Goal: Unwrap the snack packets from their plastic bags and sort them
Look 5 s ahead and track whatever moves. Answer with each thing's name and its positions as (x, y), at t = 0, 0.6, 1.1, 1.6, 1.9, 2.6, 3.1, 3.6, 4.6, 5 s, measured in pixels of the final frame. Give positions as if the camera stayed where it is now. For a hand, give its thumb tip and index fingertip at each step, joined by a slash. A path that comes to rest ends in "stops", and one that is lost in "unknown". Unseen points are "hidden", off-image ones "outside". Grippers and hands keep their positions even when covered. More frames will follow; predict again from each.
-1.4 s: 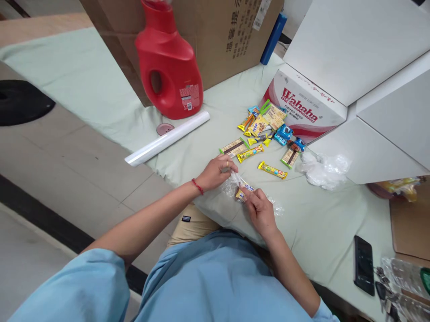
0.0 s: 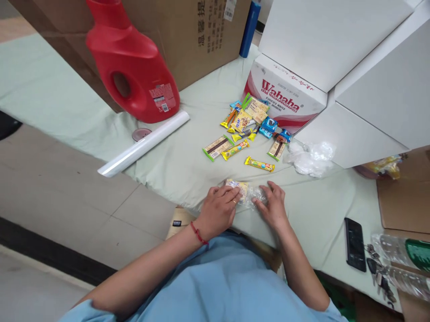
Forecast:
yellow and brown snack packets in clear wrap: (236, 191) (227, 186) (243, 189) (266, 198) (343, 186) (342, 164) stops
clear plastic sheet: (302, 157) (302, 157) (302, 157) (302, 157) (302, 157) (302, 157) (280, 158) (252, 183) (253, 181) (258, 186)
left hand: (234, 204)/(244, 196) (218, 215)/(232, 209) (219, 197)/(221, 187) (265, 200)/(259, 188) (238, 190)/(234, 180) (229, 195)/(234, 192) (226, 193)/(230, 191) (254, 180)/(246, 182) (243, 173)/(237, 176) (248, 179)/(244, 180)
right hand: (259, 197)/(262, 190) (220, 188)/(228, 184) (251, 188)/(249, 181) (280, 203)/(274, 192) (347, 186)/(345, 183) (352, 158)/(350, 159) (290, 159)/(285, 160) (261, 176)/(256, 175) (272, 174)/(273, 175) (276, 174)/(276, 174)

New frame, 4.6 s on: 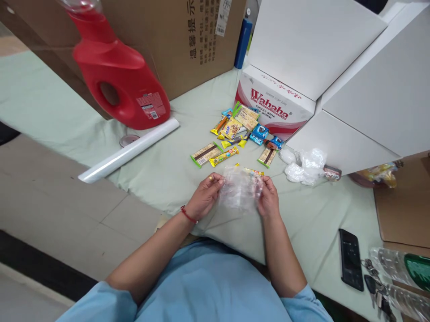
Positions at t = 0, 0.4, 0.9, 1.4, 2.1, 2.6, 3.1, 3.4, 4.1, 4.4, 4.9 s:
clear plastic sheet: (239, 190) (245, 194) (252, 197) (237, 191) (247, 192) (247, 192) (241, 189) (247, 196) (236, 194) (239, 199) (244, 195)
left hand: (226, 181)/(221, 184) (231, 187)/(227, 188) (250, 185)/(243, 189) (206, 174)/(198, 176) (235, 204)/(230, 198) (227, 188)/(227, 185) (218, 184)/(221, 176) (216, 206)/(224, 190) (211, 201)/(209, 190) (210, 199)/(212, 190) (215, 197)/(216, 195)
right hand: (258, 182)/(260, 183) (261, 182)/(263, 182) (265, 187)/(264, 183) unknown

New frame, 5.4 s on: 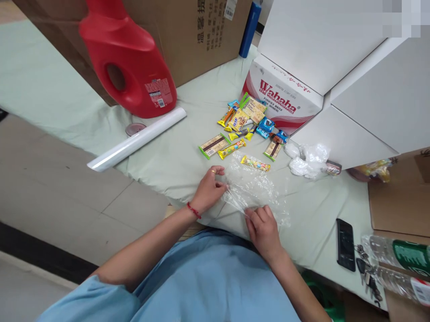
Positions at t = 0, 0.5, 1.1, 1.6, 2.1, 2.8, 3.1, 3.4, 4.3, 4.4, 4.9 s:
clear plastic sheet: (253, 191) (248, 206) (260, 197) (259, 197) (245, 197) (249, 199) (243, 194) stops
left hand: (226, 186)/(224, 171) (229, 186)/(223, 172) (236, 186)/(229, 196) (242, 184)/(256, 171) (208, 197)/(207, 203) (227, 190)/(231, 191) (225, 182)/(226, 180) (221, 189)/(229, 176) stops
right hand: (247, 216)/(242, 212) (263, 210)/(255, 199) (244, 185)/(244, 170) (242, 186)/(237, 176) (238, 186)/(236, 170) (230, 188)/(230, 166) (232, 187)/(230, 170) (248, 175)/(240, 166) unknown

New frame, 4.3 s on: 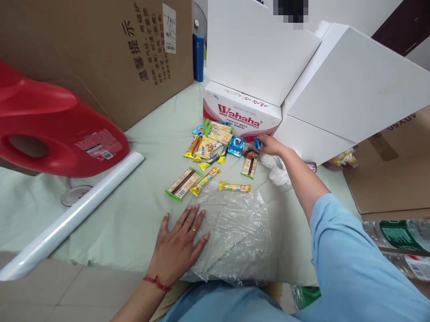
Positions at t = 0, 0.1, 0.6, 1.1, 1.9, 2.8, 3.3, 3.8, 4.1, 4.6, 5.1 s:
clear plastic sheet: (232, 233) (232, 233) (232, 232) (234, 248) hidden (236, 242) (235, 238) (231, 238) (231, 217) (231, 211) (234, 213)
blue and brown snack packets: (251, 149) (251, 148) (255, 148) (229, 219) (216, 221) (228, 223) (232, 225) (232, 225) (232, 225) (232, 225) (234, 220)

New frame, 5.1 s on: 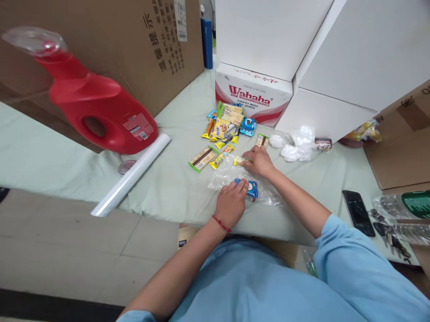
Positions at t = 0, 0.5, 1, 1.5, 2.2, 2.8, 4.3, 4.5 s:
clear plastic sheet: (247, 183) (243, 188) (246, 186) (243, 185) (246, 182) (237, 180) hidden hidden
blue and brown snack packets: (247, 188) (246, 189) (237, 186) (236, 186) (240, 182) (235, 180) hidden (322, 154)
left hand: (243, 193)/(248, 183) (242, 194)/(248, 184) (231, 194)/(241, 190) (209, 182)/(208, 183) (243, 192)/(246, 183) (243, 197)/(247, 191) (212, 203)/(217, 198) (211, 204)/(217, 199)
right hand: (242, 162)/(242, 156) (245, 174)/(244, 174) (240, 193)/(230, 189) (235, 196)/(232, 196) (255, 193)/(244, 195) (244, 177)/(245, 178) unknown

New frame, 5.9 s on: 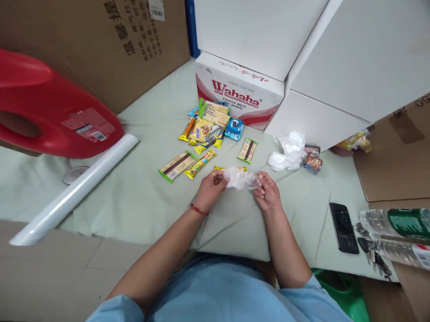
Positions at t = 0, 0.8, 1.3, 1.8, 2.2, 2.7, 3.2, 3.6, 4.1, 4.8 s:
clear plastic sheet: (249, 181) (264, 195) (261, 195) (234, 192) (240, 196) (231, 197) (238, 197) (234, 197) (240, 197) (225, 202)
crumpled whitish plastic wad: (233, 177) (249, 143) (285, 155) stops
left hand: (233, 179)/(228, 177) (250, 149)/(241, 143) (236, 192)/(239, 207) (217, 187)/(211, 188) (217, 197)/(215, 195) (214, 187)/(211, 192) (209, 184)/(209, 182) (192, 199)/(194, 192) (226, 215)/(226, 197) (176, 186)/(171, 194)
right hand: (258, 176)/(259, 178) (288, 193)/(280, 193) (286, 188)/(279, 188) (265, 182)/(255, 187) (256, 187)/(244, 181) (249, 188)/(249, 187) (260, 181)/(259, 184) (259, 177)/(258, 183) (263, 173)/(261, 179) (262, 174)/(262, 179)

